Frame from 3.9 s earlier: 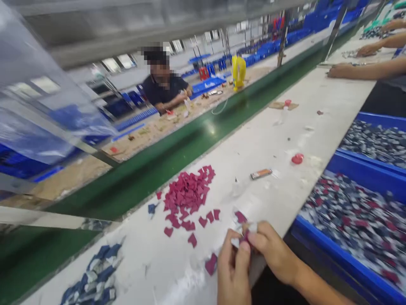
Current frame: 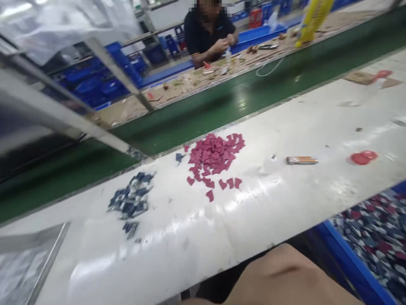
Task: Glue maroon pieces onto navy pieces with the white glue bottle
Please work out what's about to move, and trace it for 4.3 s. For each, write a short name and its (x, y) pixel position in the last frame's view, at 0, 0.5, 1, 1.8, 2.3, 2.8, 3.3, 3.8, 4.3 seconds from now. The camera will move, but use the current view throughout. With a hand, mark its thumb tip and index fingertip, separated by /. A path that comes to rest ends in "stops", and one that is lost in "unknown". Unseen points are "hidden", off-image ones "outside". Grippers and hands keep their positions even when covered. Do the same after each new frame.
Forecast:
white glue bottle: (267, 165) (267, 165) (267, 165) (267, 165) (267, 165) (267, 165) (267, 165) (267, 165) (299, 189)
navy and grey piece: (180, 158) (180, 158) (177, 163) (172, 190) (169, 208) (242, 201) (270, 208) (269, 200) (269, 200)
navy and grey piece: hidden hidden hidden hidden hidden hidden (246, 194) (247, 206) hidden

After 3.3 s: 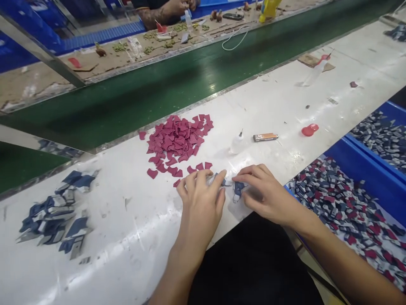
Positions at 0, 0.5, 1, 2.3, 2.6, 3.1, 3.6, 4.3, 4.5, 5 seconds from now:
white glue bottle: (237, 144) (237, 144) (264, 166) hidden (265, 168) (263, 171) (260, 177) (261, 178) stops
navy and grey piece: (239, 189) (238, 181) (238, 181) hidden hidden hidden (227, 192) (233, 185) stops
navy and grey piece: (216, 180) (217, 192) hidden hidden hidden hidden (212, 193) (218, 188) stops
left hand: (217, 188)/(223, 175) (210, 189)/(217, 191) (233, 190)/(235, 171) unknown
right hand: (243, 190)/(230, 181) (240, 163)/(242, 143) (260, 170)/(258, 160) unknown

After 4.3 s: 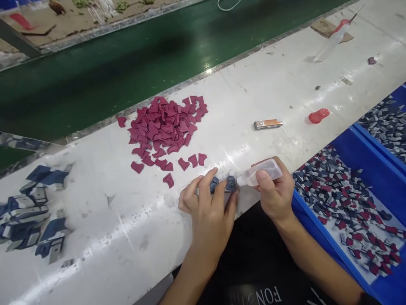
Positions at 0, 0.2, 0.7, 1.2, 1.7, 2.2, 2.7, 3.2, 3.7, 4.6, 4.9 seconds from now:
white glue bottle: (262, 173) (261, 174) (264, 175) (266, 169) (263, 168) (260, 174) (278, 168) (250, 184) (252, 188) (248, 182) (251, 185)
navy and grey piece: (214, 184) (215, 184) (215, 185) (215, 185) (215, 184) (216, 183) (215, 187) (222, 196) stops
left hand: (231, 190)/(228, 184) (231, 191)/(228, 184) (232, 190)/(229, 184) (232, 190)/(230, 185) (231, 191)/(228, 184) (232, 188)/(229, 183) (216, 192)/(210, 184) (230, 197)/(220, 195) (229, 195)/(221, 195) stops
right hand: (255, 169)/(255, 176) (253, 171)/(254, 178) (258, 172)/(261, 181) (260, 163)/(264, 175) (252, 165)/(259, 174) (251, 173)/(256, 177) (274, 164)/(269, 169) (241, 183)/(245, 187) (243, 186)/(250, 191) (241, 180)/(247, 184) (243, 183)/(246, 183)

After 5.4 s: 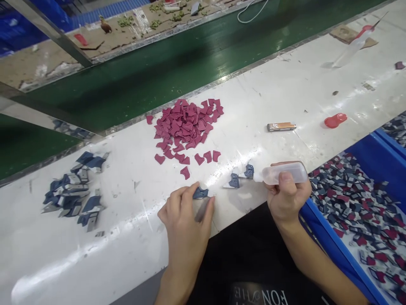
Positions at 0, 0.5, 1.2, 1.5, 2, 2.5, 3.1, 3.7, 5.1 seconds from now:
white glue bottle: (284, 174) (277, 181) (247, 191) (255, 193) (249, 185) (248, 191) (250, 139) (232, 132) (232, 132)
navy and grey piece: (201, 194) (218, 201) (224, 201) (225, 201) (225, 201) (224, 200) (219, 196) (210, 193) (190, 199)
left hand: (209, 200)/(200, 186) (227, 203)/(216, 199) (231, 204)/(221, 205) (231, 204)/(222, 204) (231, 204)/(221, 204) (231, 203)/(221, 203) (225, 200)/(217, 198) (215, 195)/(208, 191) (196, 203)/(191, 200)
right hand: (279, 170)/(273, 174) (271, 177)/(267, 179) (237, 191)/(244, 196) (243, 192)/(252, 195) (240, 182)/(247, 187) (238, 188)/(245, 192) (243, 143)/(244, 129) (227, 159)/(225, 157) (180, 156)/(175, 152)

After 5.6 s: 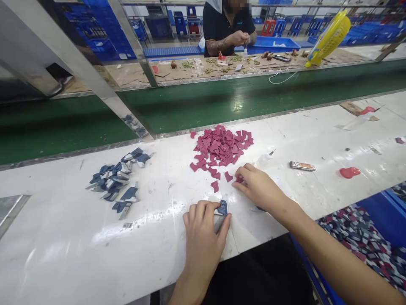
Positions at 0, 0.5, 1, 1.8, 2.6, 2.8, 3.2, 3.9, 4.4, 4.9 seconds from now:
navy and grey piece: (221, 208) (223, 210) (254, 220) (258, 215) (258, 211) (258, 212) (257, 210) (259, 213) (256, 211) (245, 208)
maroon piece: (240, 179) (245, 212) (282, 225) (269, 217) (260, 213) (259, 215) (256, 214) (258, 217) (257, 213) hidden
left hand: (224, 213)/(221, 210) (228, 216)/(223, 212) (258, 225)/(253, 223) (261, 220)/(256, 223) (255, 228)/(263, 220) (250, 232)/(262, 222) (252, 225)/(260, 225) (253, 226)/(261, 227) (252, 228)/(260, 223) (233, 223)/(250, 218)
right hand: (236, 182)/(235, 180) (248, 202)/(247, 214) (282, 217)/(279, 218) (269, 212)/(266, 212) (257, 211)/(265, 218) (256, 210)/(263, 217) (252, 206)/(265, 218) (253, 207)/(266, 218) (255, 210)/(260, 215) (250, 187)/(246, 191)

